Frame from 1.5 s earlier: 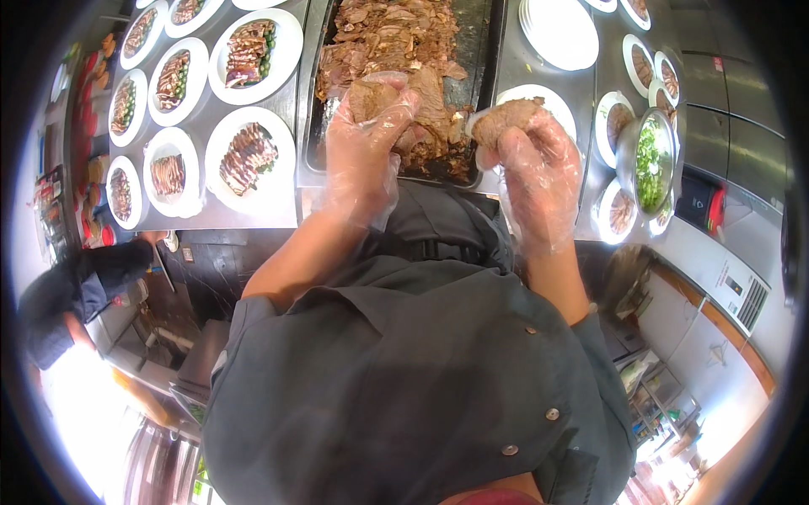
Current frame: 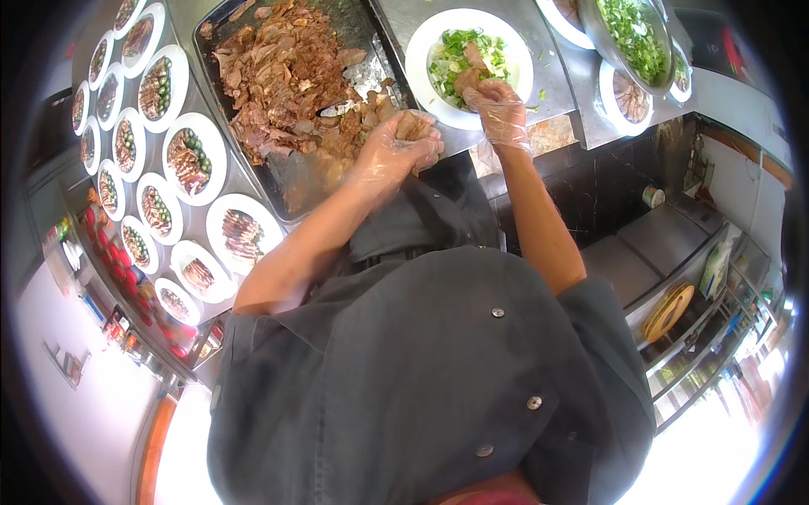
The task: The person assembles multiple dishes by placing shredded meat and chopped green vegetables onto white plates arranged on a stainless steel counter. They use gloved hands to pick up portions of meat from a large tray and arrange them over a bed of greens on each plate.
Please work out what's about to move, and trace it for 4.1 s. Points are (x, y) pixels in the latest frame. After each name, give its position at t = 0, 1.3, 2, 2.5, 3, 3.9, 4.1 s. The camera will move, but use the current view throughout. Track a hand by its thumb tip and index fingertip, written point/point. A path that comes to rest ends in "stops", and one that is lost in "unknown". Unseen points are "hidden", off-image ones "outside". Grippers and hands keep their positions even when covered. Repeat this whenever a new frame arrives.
small bunch of brown meat slices: (412, 126) (395, 93) (345, 130) (409, 111) (496, 95) (453, 103) (457, 89)
left hand: (436, 141)/(432, 121) (403, 108)/(403, 70) (375, 137)/(347, 98) (427, 109)/(411, 84) (491, 94)/(472, 84) (467, 119)/(454, 115) (465, 99)/(445, 86)
right hand: (465, 92)/(475, 87) (420, 112)/(431, 94) (405, 138)/(411, 119) (460, 124)/(460, 100) (540, 104)/(528, 85) (489, 100)/(484, 92) (485, 92)/(480, 80)

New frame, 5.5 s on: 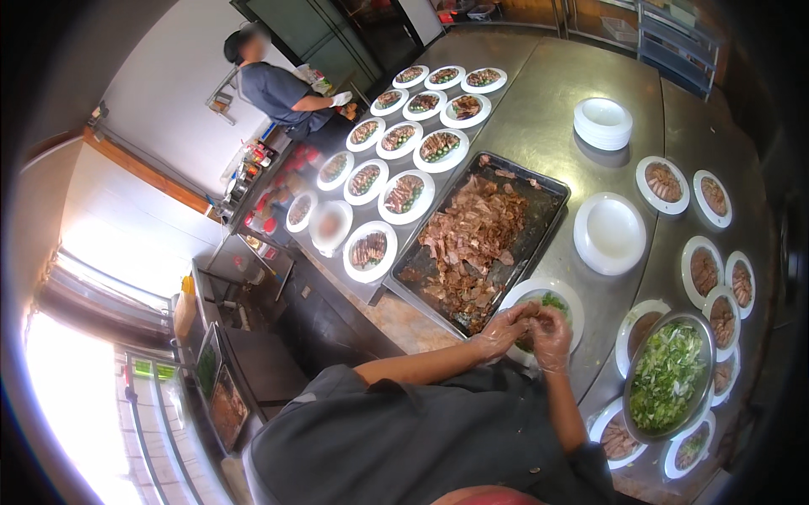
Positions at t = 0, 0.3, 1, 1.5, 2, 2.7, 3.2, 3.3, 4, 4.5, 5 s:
small bunch of brown meat slices: (527, 328) (530, 330) (537, 330) (527, 331) (525, 333) (542, 328) (560, 312) (561, 315) (542, 324) (535, 333) (538, 322)
left hand: (529, 322)/(537, 305) (530, 323)/(537, 303) (538, 330)/(542, 318) (516, 322)/(518, 311) (508, 332)/(508, 323) (537, 322)/(540, 316) (551, 318)/(556, 298) (553, 318)/(558, 300) (531, 306)/(533, 302) (520, 333)/(519, 327) (510, 310)/(505, 290)
right hand: (531, 322)/(538, 311) (532, 322)/(539, 314) (548, 325)/(554, 317) (552, 343)/(556, 334) (548, 341)/(551, 335) (549, 324)/(552, 317) (573, 318)/(568, 307) (572, 317)/(567, 306) (565, 326)/(567, 321) (568, 324)/(573, 319) (560, 337)/(564, 327)

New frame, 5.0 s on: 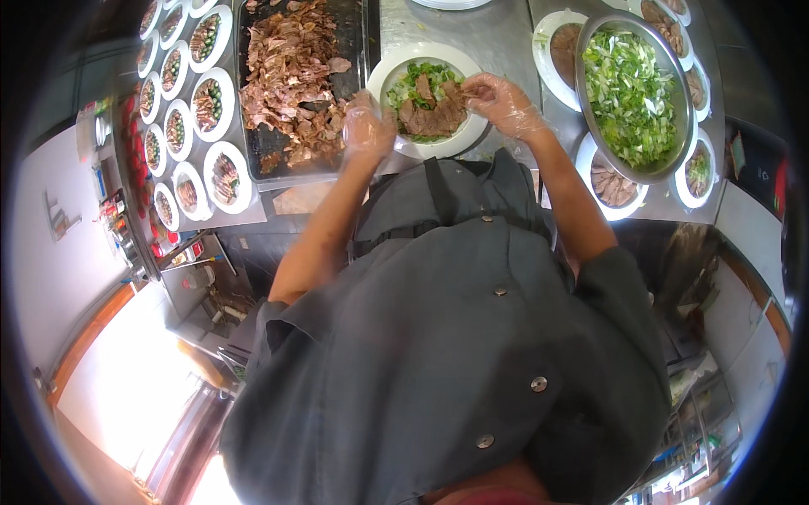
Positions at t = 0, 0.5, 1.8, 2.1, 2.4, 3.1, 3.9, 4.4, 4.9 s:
left hand: (388, 110)/(366, 95) (393, 74)/(393, 61) (433, 132)/(419, 138) (432, 126)/(418, 126) (427, 128)/(420, 125) (430, 135)/(425, 131) (364, 142)/(363, 139) (352, 141)/(351, 138) (329, 143)/(331, 139)
right hand: (466, 102)/(463, 89) (471, 118)/(471, 100) (453, 117)/(458, 115) (447, 111)/(450, 108) (454, 128)/(452, 118) (452, 119)/(453, 112) (448, 132)/(444, 125) (426, 139)/(422, 117) (420, 121)/(417, 99)

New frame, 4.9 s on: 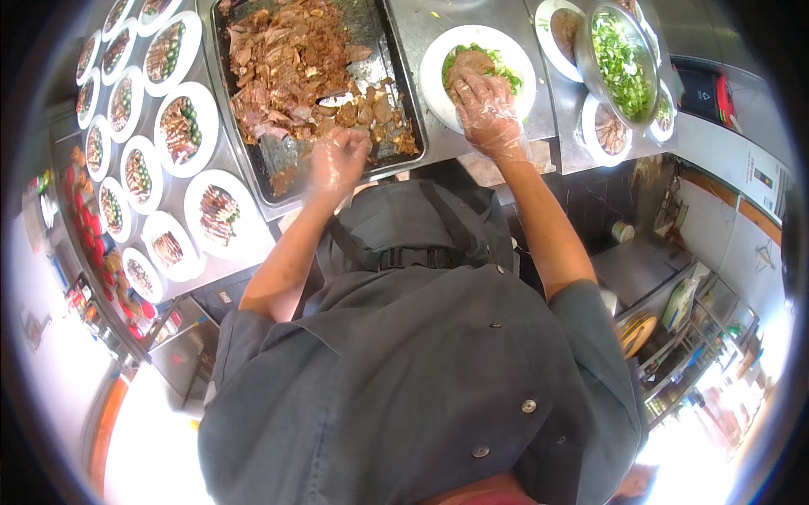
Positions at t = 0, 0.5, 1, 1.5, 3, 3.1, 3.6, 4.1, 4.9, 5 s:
thick stack of browned meat slices: hidden hidden (271, 128) (263, 106) (315, 89) (311, 71) (291, 71) (285, 75) (295, 77) (297, 78)
left hand: (362, 141)/(360, 137) (330, 130)/(329, 127) (294, 121)/(274, 108) (282, 97)/(273, 93) (292, 73)/(309, 47) (301, 80)/(312, 44) (323, 94)/(295, 32) (298, 85)/(285, 36) (323, 90)/(304, 44) (328, 95)/(306, 48)
right hand: (462, 104)/(459, 83) (471, 86)/(477, 61) (446, 97)/(440, 76) (446, 107)/(437, 90) (361, 86)/(358, 57) (339, 85)/(337, 43) (330, 91)/(327, 43) (349, 75)/(344, 41) (356, 70)/(367, 42) (352, 78)/(356, 41)

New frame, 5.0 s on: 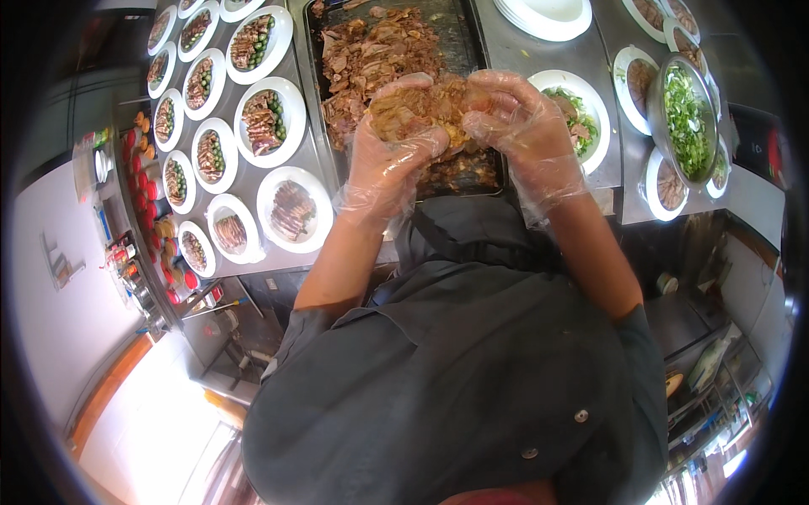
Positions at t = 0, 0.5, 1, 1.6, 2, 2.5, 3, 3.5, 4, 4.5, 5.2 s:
thick stack of browned meat slices: (417, 111) (423, 128) (419, 138) (410, 150) (406, 150) (439, 167) (549, 160) (529, 169) (546, 173) (510, 173) (481, 177)
meat slice with golden fatty edge: hidden hidden hidden (474, 180) (458, 177) (498, 190) (584, 174) (575, 141) (574, 136) (587, 140) (579, 137)
left hand: (446, 135)/(424, 81) (460, 144)/(432, 92) (456, 143)/(432, 103) (454, 164)/(432, 119) (445, 159)/(425, 126) (478, 174)/(451, 145) (577, 169)/(553, 145) (558, 165)/(532, 156) (566, 169)/(552, 162) (526, 164)/(516, 158) (491, 171)/(492, 167)
right hand: (467, 121)/(471, 84) (471, 135)/(476, 105) (478, 152)/(494, 132) (504, 172)/(508, 143) (558, 157)/(568, 122) (578, 147)/(584, 145) (583, 161)/(576, 145) (578, 139)/(577, 131) (577, 131)/(575, 122) (588, 155)/(581, 147) (556, 169)/(552, 150)

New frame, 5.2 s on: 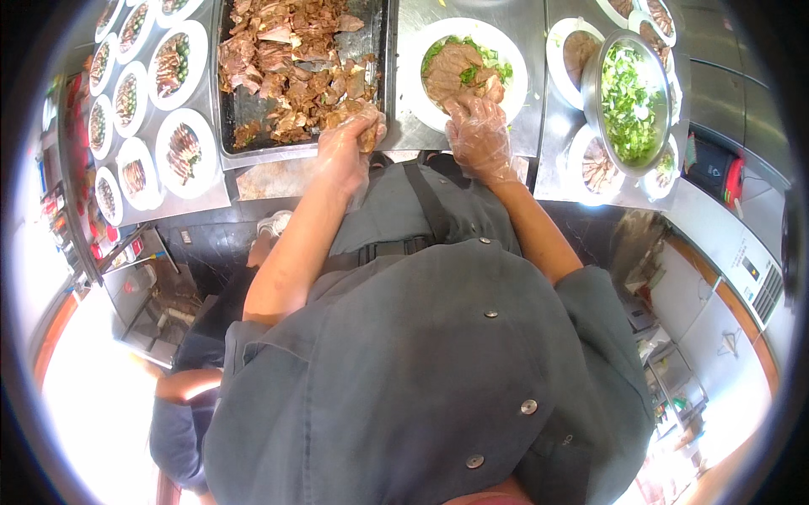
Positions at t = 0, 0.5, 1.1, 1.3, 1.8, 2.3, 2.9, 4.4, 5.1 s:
thick stack of browned meat slices: (355, 121) (349, 121) (358, 114) (369, 110) (381, 100) (361, 107) (302, 113) (322, 98) (331, 107)
left hand: (368, 115)/(372, 112) (361, 113)/(363, 108) (345, 104)/(359, 93) (355, 101)/(366, 85) (393, 111)/(383, 81) (383, 136)/(370, 88) (328, 133)/(311, 98) (312, 124)/(314, 91) (311, 116)/(330, 64)
right hand: (452, 123)/(450, 102) (445, 112)/(442, 91) (449, 92)/(446, 70) (458, 81)/(463, 56) (415, 114)/(417, 86) (392, 102)/(380, 87) (333, 109)/(322, 94) (327, 122)/(325, 72) (350, 129)/(351, 98)

